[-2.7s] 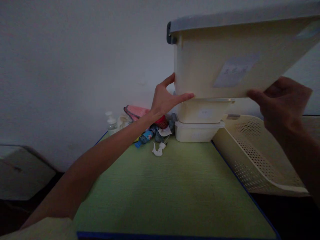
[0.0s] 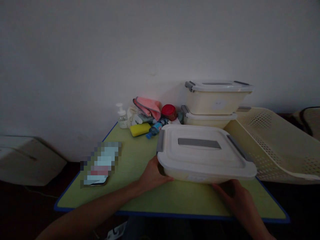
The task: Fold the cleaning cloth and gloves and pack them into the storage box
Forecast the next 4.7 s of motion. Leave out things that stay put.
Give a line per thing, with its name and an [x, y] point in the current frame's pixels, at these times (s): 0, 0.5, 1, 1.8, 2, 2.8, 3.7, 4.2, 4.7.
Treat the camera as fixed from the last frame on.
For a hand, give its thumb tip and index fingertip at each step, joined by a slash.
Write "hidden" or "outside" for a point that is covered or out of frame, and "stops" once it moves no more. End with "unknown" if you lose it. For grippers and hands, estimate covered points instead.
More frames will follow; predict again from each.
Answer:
white box lid with grey handle: [201, 147] [197, 143] [196, 143] [195, 143] [195, 143] [195, 142] [199, 138] [245, 81] [226, 82]
left hand: [174, 177]/[169, 157] [169, 177]/[166, 151] [158, 129]/[156, 121] [166, 140]/[164, 126] [165, 139]/[164, 125] [157, 138]/[159, 126] [151, 142]/[159, 127] [187, 75]/[186, 67] [193, 80]/[190, 77]
right hand: [214, 181]/[221, 181] [214, 177]/[216, 176] [236, 134]/[227, 123] [229, 136]/[216, 127] [225, 139]/[216, 127] [226, 138]/[216, 128] [251, 141]/[238, 137] outside/[301, 75] [268, 76]/[250, 78]

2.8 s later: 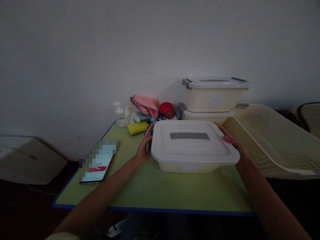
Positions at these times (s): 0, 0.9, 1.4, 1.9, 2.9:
white box lid with grey handle: [191, 139] [195, 135] [239, 77] [223, 79] [219, 80]
left hand: [153, 136]/[155, 124] [147, 139]/[155, 125] [180, 71]/[181, 63] [189, 77]/[186, 74] [191, 77]/[186, 73]
right hand: [221, 135]/[212, 125] [245, 137]/[233, 133] outside/[294, 69] [264, 71]/[246, 74] [262, 74]/[248, 78]

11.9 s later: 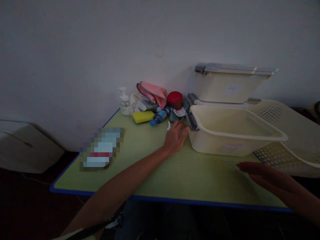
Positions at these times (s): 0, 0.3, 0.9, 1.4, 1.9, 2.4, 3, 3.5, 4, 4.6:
small blue detergent bottle: [161, 117] [161, 117] [159, 117] [160, 119] [162, 121] [162, 121] [163, 121] [161, 119] [159, 127] [157, 136]
pink cleaning cloth with grey trim: [153, 93] [153, 93] [153, 93] [153, 93] [153, 95] [152, 99] [150, 104] stops
left hand: [186, 125]/[187, 128] [155, 116]/[153, 107] [157, 125]/[158, 116] [158, 123]/[156, 120] [158, 111]/[157, 97] [156, 112]/[157, 101] [163, 133]/[164, 120] [156, 117]/[153, 111] unknown
right hand: [245, 178]/[235, 171] [184, 160]/[178, 146] [165, 136]/[164, 130] [165, 136]/[165, 131] [165, 136]/[165, 132] [165, 135]/[165, 131] [166, 134]/[164, 129] [168, 135]/[168, 126] [168, 134]/[168, 126] [164, 131]/[161, 124]

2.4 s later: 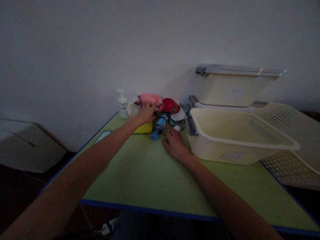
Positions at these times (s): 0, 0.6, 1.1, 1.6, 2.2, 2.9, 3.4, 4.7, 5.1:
small blue detergent bottle: [161, 124] [162, 125] [159, 123] [157, 130] [155, 140] [155, 137] [156, 138] [153, 133] [156, 128]
left hand: [155, 115]/[157, 104] [161, 136]/[163, 123] [154, 120]/[150, 114] unknown
right hand: [163, 140]/[163, 135] [164, 139]/[163, 132] [166, 139]/[167, 130] [167, 139]/[167, 129] [162, 135]/[159, 127] [155, 149]/[155, 139] [152, 154]/[154, 138] [152, 148]/[155, 128] [160, 138]/[161, 124]

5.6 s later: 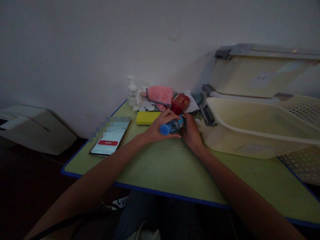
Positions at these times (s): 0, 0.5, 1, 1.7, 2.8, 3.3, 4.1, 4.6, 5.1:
small blue detergent bottle: [174, 125] [174, 127] [173, 113] [192, 104] [189, 105] stops
pink cleaning cloth with grey trim: [160, 96] [160, 96] [160, 96] [160, 96] [166, 97] [170, 96] [176, 96] stops
crumpled white gloves: [142, 101] [142, 101] [142, 101] [142, 101] [142, 101] [142, 101] [151, 101] [152, 110] [151, 106]
left hand: [181, 137]/[181, 120] [177, 140]/[181, 122] [171, 107]/[160, 104] [200, 95]/[190, 99] [162, 99]/[165, 94] unknown
right hand: [181, 127]/[178, 115] [182, 129]/[177, 115] [177, 125]/[181, 113] [181, 130]/[182, 121] [181, 129]/[181, 116] stops

